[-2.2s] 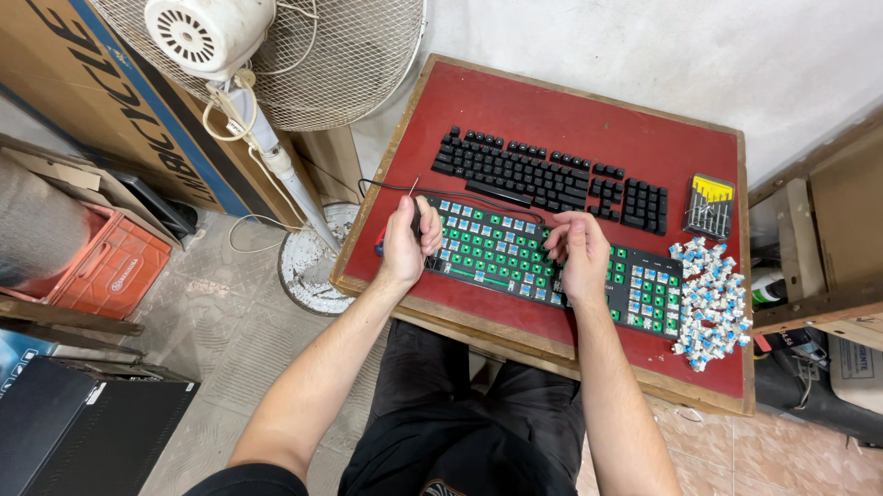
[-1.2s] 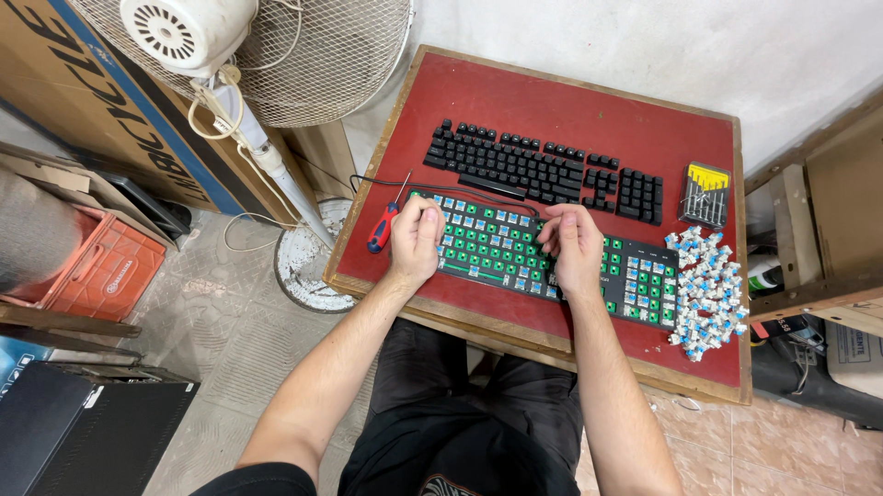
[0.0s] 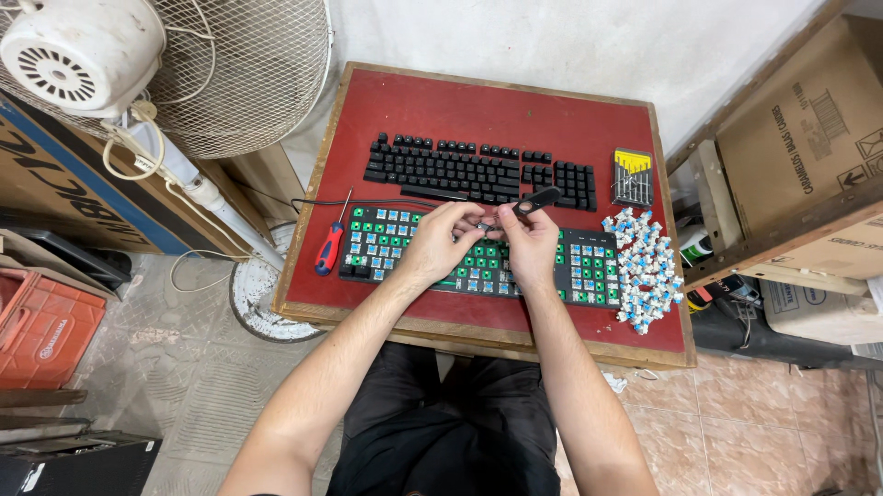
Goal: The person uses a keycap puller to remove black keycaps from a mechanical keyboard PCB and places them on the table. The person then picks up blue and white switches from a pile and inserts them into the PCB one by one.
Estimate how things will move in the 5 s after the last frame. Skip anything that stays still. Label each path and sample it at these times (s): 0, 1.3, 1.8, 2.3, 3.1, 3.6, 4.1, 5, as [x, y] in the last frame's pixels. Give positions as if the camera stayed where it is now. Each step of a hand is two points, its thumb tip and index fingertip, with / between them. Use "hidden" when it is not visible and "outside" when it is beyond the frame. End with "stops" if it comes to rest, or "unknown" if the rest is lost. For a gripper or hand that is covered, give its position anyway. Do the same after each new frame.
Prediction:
black-handled wire keycap puller: [531, 203] [531, 203] [522, 204] [492, 231] hidden hidden hidden [532, 202]
black keycap: [481, 226] [392, 188] [382, 182] [372, 176] stops
black keycap: [362, 271] [362, 271] [362, 271] [362, 271] hidden hidden hidden [478, 223]
left hand: [482, 233]/[484, 213] [394, 195]/[396, 189] [403, 189]/[398, 181] [513, 238]/[512, 219] [338, 202]/[342, 233] [345, 217]/[350, 248] [381, 179]/[391, 211] [477, 235]/[475, 221]
right hand: [502, 206]/[501, 206] [503, 206]/[500, 218] [491, 212]/[489, 224] [467, 237]/[471, 238] [462, 227]/[470, 243] [461, 227]/[470, 243] [460, 228]/[468, 239] [506, 207]/[502, 209]

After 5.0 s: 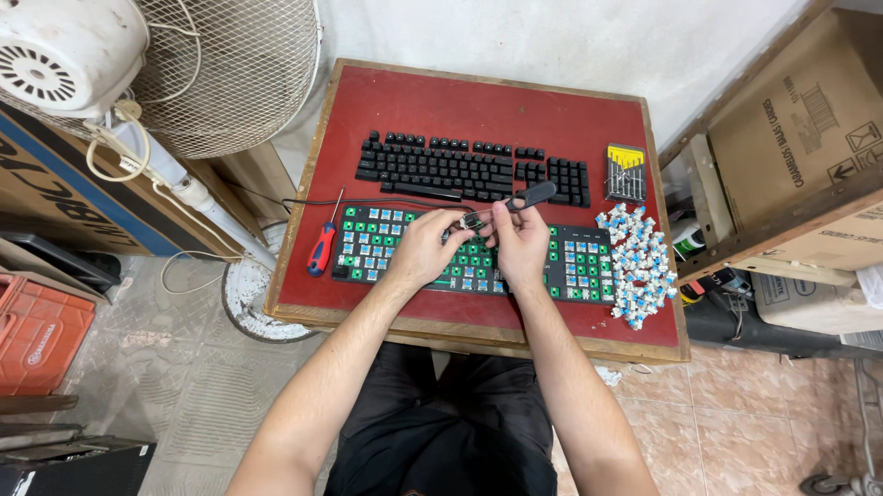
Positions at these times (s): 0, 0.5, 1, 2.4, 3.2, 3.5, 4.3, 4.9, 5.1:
black-handled wire keycap puller: [526, 198] [525, 206] [521, 207] [526, 213] [487, 229] [489, 236] [551, 231] [516, 235] [471, 231]
right hand: [499, 204]/[495, 205] [500, 204]/[500, 211] [495, 206]/[499, 211] [515, 202]/[504, 197] [457, 238]/[470, 232] [469, 238]/[473, 232] [533, 240]/[544, 229] [504, 246]/[508, 229] [465, 245]/[464, 225]

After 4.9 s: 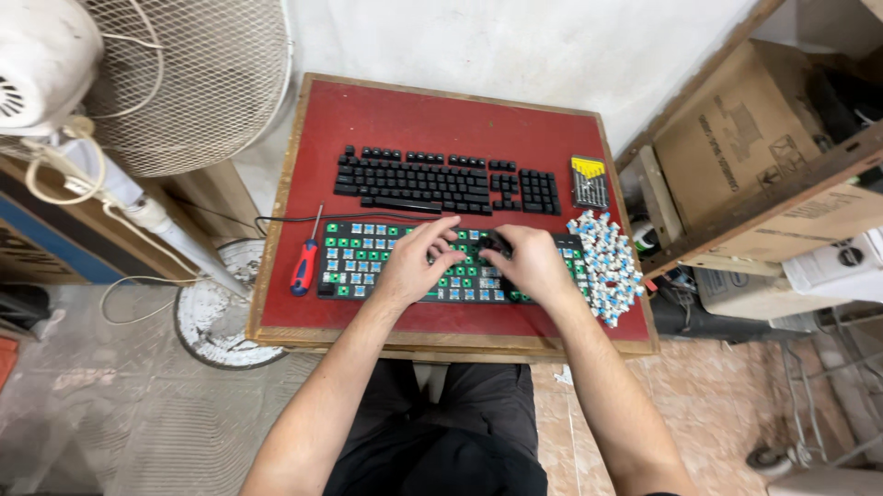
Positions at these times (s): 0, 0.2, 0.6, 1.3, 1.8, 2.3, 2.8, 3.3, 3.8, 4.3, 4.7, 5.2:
black-handled wire keycap puller: [498, 244] [454, 242] [487, 218] [487, 214] [460, 215] [322, 220] [301, 244] [310, 257] [307, 247] [288, 242] [308, 256] [329, 218]
black keycap: [326, 289] [326, 289] [326, 289] [326, 289] [326, 289] [326, 289] [326, 289] [326, 289] [326, 289] [326, 289] [327, 285] [364, 253]
left hand: [461, 253]/[458, 223] [445, 241]/[447, 232] [369, 207]/[367, 188] [349, 205]/[348, 194] [448, 233]/[462, 209] [328, 231]/[334, 214] [312, 259]/[318, 244] [318, 265]/[329, 257] [312, 256]/[325, 242] [293, 250]/[304, 232] [315, 264]/[324, 247] [340, 228]/[340, 204]
right hand: [487, 255]/[490, 238] [449, 255]/[448, 236] [502, 189]/[471, 199] [498, 192]/[470, 207] [454, 215]/[444, 224] [447, 213]/[439, 223] [443, 216]/[437, 222] [442, 218]/[436, 224] [440, 219]/[435, 225] [439, 219]/[434, 225] [438, 221]/[434, 228] [432, 227]/[426, 223]

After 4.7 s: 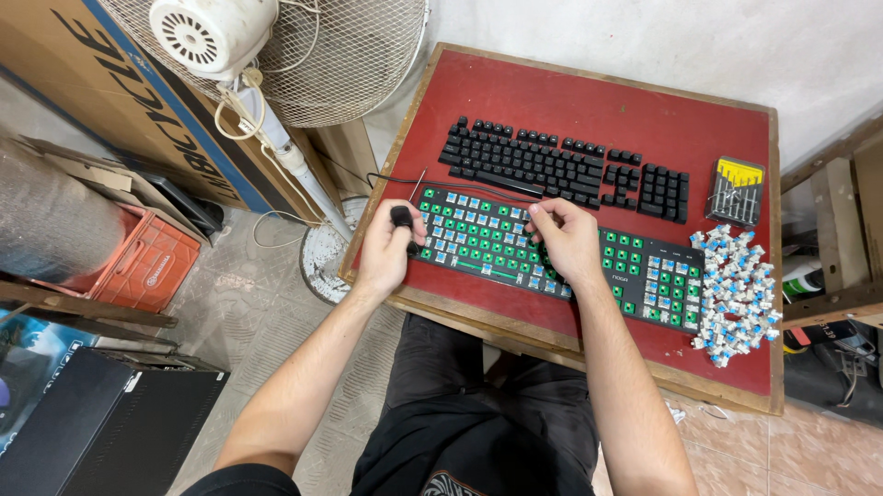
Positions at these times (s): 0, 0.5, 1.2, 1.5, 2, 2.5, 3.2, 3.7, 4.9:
black-handled wire keycap puller: [402, 219] [425, 186] [464, 174] [480, 162] [479, 173] [480, 163] [483, 169] [442, 153] [561, 228]
black keycap: [413, 249] [452, 226] [520, 211] [534, 206] [537, 199] [545, 197] hidden hidden hidden
blue and white switch: hidden hidden [527, 215] [538, 207] [544, 198] [543, 199] [542, 200] [536, 208] [727, 249]
left hand: [406, 228]/[417, 213] [433, 197]/[437, 174] [475, 183]/[462, 157] [489, 164]/[484, 142] [484, 173]/[482, 157] [500, 158]/[515, 150] [506, 190]/[506, 170] [434, 173]/[439, 154] [537, 240]/[567, 209]
right hand: [535, 208]/[529, 214] [527, 214]/[522, 208] [522, 217]/[523, 209] [534, 212]/[534, 203] [539, 206]/[546, 191] [555, 201]/[550, 192] [543, 208]/[544, 202] [537, 211]/[539, 206] [724, 260]/[731, 248]

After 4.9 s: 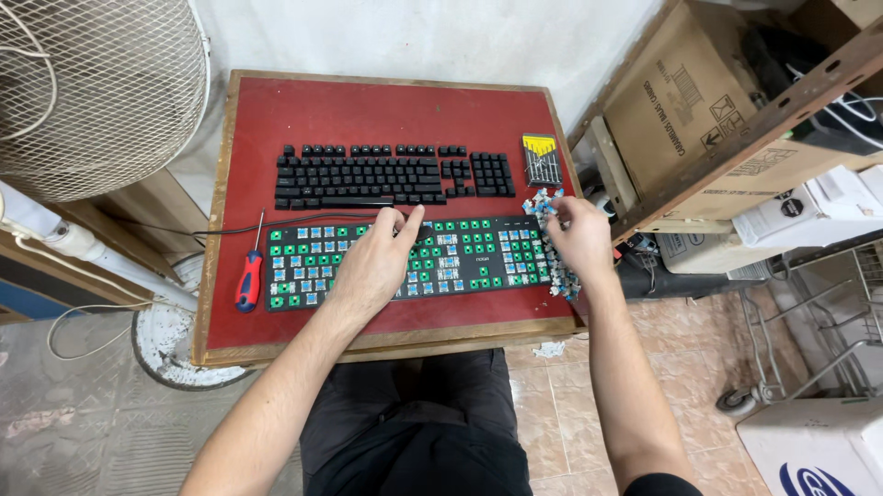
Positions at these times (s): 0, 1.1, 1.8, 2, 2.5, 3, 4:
black-handled wire keycap puller: [418, 231] [416, 255] [415, 256] [416, 257] [416, 258] [425, 259] [254, 251]
blue and white switch: hidden hidden hidden hidden [594, 242] [544, 223] [423, 265]
left hand: [400, 249]/[418, 213] [407, 265]/[413, 246] [407, 262]/[414, 246] [407, 262]/[415, 246] [406, 261]/[414, 247] [409, 268]/[417, 234] [253, 256]/[244, 241]
right hand: [550, 217]/[552, 206] [600, 235]/[589, 228] [595, 220]/[584, 210] [610, 232]/[602, 224] [603, 247]/[589, 242] [552, 230]/[544, 218] [425, 264]/[422, 259]

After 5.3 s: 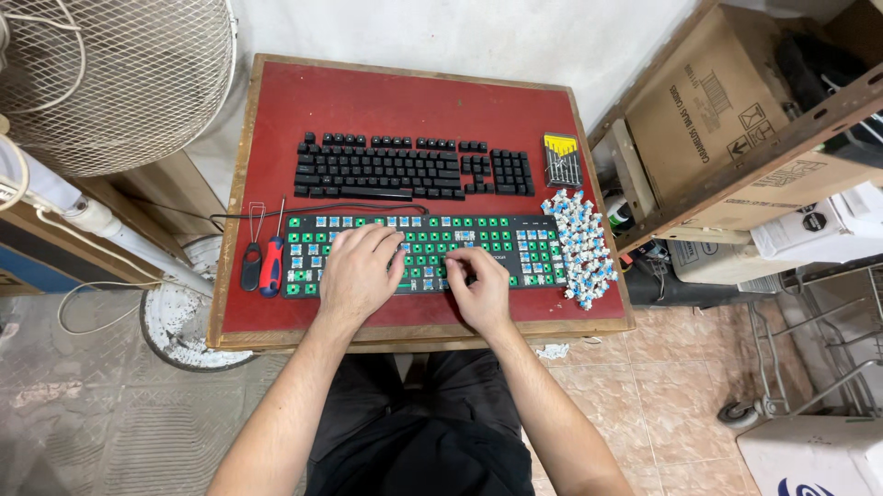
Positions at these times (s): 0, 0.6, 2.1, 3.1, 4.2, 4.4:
blue and white switch: [446, 259] hidden [551, 216] [552, 220] hidden hidden
left hand: [402, 251]/[402, 237] [398, 250]/[404, 238] [510, 258]/[510, 231] stops
right hand: [450, 260]/[447, 258] [541, 193]/[537, 187] [556, 238]/[550, 224] [558, 235]/[553, 221] [578, 230]/[579, 219] [585, 227]/[579, 210]

